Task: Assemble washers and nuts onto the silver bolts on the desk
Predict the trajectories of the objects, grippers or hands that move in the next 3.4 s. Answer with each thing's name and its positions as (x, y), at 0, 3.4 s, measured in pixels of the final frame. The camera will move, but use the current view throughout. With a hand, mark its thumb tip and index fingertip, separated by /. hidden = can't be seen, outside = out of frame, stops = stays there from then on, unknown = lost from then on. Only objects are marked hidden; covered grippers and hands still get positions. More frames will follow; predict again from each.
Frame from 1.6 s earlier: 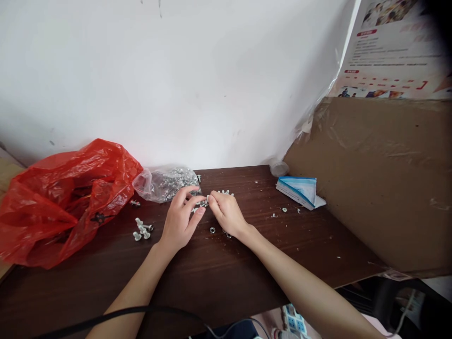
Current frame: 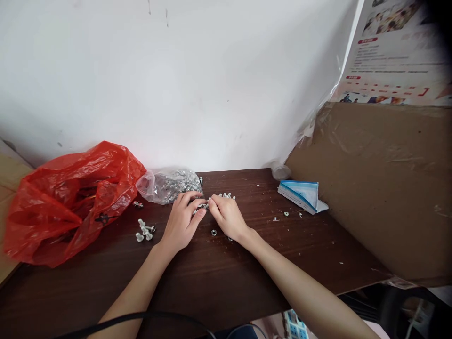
left hand: (203, 207)/(209, 202) (203, 211)/(206, 213)
right hand: (210, 200)/(217, 212) outside

